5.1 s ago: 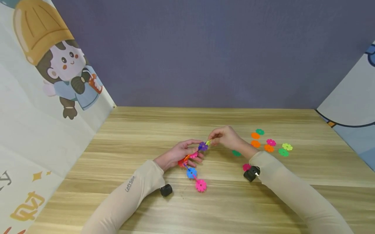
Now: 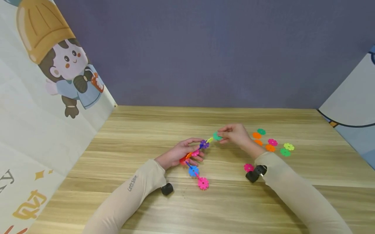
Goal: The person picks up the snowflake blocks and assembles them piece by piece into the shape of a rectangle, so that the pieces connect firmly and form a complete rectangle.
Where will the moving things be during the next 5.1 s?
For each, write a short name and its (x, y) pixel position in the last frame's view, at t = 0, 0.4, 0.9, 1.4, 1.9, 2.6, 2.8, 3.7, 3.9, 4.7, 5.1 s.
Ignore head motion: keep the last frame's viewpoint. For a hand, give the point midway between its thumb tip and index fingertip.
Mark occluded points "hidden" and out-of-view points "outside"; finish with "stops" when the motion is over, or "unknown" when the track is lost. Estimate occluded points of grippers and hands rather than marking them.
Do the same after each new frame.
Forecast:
teal green snowflake block: (217, 136) (215, 138) (215, 141) (217, 138) (217, 139) (217, 141) (216, 141) (214, 140) (213, 139) (208, 137) (206, 133)
left hand: (203, 145) (203, 144) (203, 148) (205, 145) (205, 145) (205, 147) (205, 146) (212, 146) (211, 147) (207, 145) (206, 141)
right hand: (220, 134) (217, 134) (217, 138) (219, 135) (218, 136) (217, 138) (217, 137) (215, 136) (215, 136) (222, 136) (234, 143)

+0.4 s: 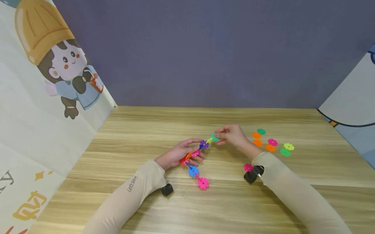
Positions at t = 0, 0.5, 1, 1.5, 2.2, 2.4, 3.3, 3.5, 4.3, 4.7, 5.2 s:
yellow snowflake block: (210, 140) (210, 144) (212, 141) (211, 142) (211, 144) (211, 144) (210, 144) (209, 144) (205, 141) (203, 137) (202, 137)
teal green snowflake block: (215, 138) (215, 141) (217, 138) (216, 139) (216, 141) (216, 141) (214, 140) (213, 140) (208, 138) (205, 133) (204, 132)
magenta snowflake block: (248, 168) (248, 168) (248, 168) (248, 168) (248, 168) (248, 168) (248, 168) (248, 168) (248, 168) (248, 168) (253, 160)
left hand: (203, 145) (202, 148) (205, 145) (204, 146) (204, 147) (204, 146) (212, 146) (211, 147) (207, 146) (206, 141) (205, 138)
right hand: (217, 135) (217, 138) (218, 135) (218, 136) (217, 138) (217, 137) (215, 136) (215, 136) (222, 136) (234, 143) (250, 158)

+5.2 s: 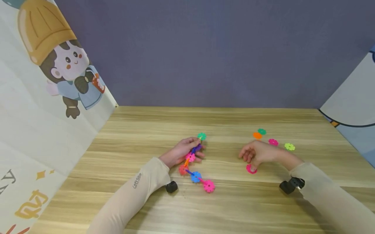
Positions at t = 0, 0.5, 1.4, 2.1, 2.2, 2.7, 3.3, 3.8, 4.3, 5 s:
multicolored snowflake block chain: (190, 164) (190, 165) (191, 167) (196, 167) (198, 168) stops
magenta snowflake block: (251, 168) (253, 170) (240, 158) (221, 143) (219, 142) (210, 137) (207, 138) stops
right hand: (248, 166) (254, 173) (243, 157) (225, 142) (224, 141) (215, 138) (210, 139) (209, 141) (209, 142) (220, 141)

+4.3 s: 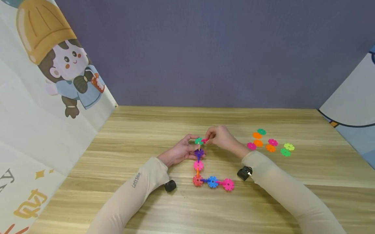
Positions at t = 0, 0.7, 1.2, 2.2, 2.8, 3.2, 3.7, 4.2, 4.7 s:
bright pink snowflake block: (251, 146) (251, 146) (251, 146) (252, 146) (255, 148) (250, 148) (239, 147) (230, 148) (224, 145)
right hand: (209, 142) (219, 142) (235, 140) (252, 147) (255, 149) (253, 148) (243, 147) (235, 147) (229, 145)

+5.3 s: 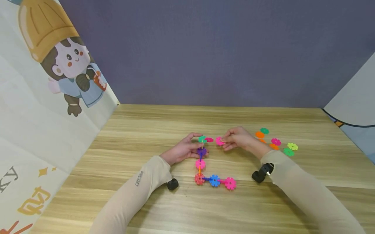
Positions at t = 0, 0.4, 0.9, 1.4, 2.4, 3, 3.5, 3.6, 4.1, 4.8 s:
multicolored snowflake block chain: (200, 168) (200, 168) (201, 168) (201, 168) (202, 173) (205, 172) (202, 176) (202, 176) (204, 177) (204, 172)
yellow snowflake block: (202, 146) (202, 146) (202, 146) (201, 146) (201, 151) (203, 150) (201, 153) (201, 154) (200, 155) (199, 152)
teal green snowflake block: (202, 139) (202, 139) (202, 139) (201, 139) (199, 144) (201, 144) (200, 145) (200, 145) (198, 146) (196, 143)
bright pink snowflake block: (220, 141) (217, 140) (215, 139) (214, 140) (211, 144) (214, 142) (213, 145) (212, 145) (211, 144) (209, 140)
right hand: (225, 141) (222, 139) (220, 139) (218, 139) (215, 143) (218, 141) (227, 139) (231, 138) (249, 139) (264, 138)

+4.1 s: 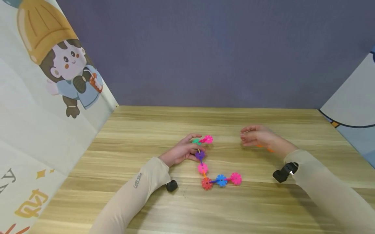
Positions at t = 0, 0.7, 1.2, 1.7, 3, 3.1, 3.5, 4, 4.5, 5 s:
multicolored snowflake block chain: (203, 171) (204, 167) (204, 164) (204, 164) (204, 168) (204, 168) (204, 168) (205, 164) stops
orange snowflake block: (260, 146) (260, 146) (256, 133) (255, 132) (227, 136) (225, 137) (216, 135) (214, 130) (213, 130) (211, 132)
left hand: (203, 142) (202, 138) (201, 135) (202, 132) (204, 136) stops
right hand: (244, 133) (258, 131) (257, 131) (256, 134) (230, 137) (227, 137) (219, 136) (217, 132) (216, 132) (213, 135)

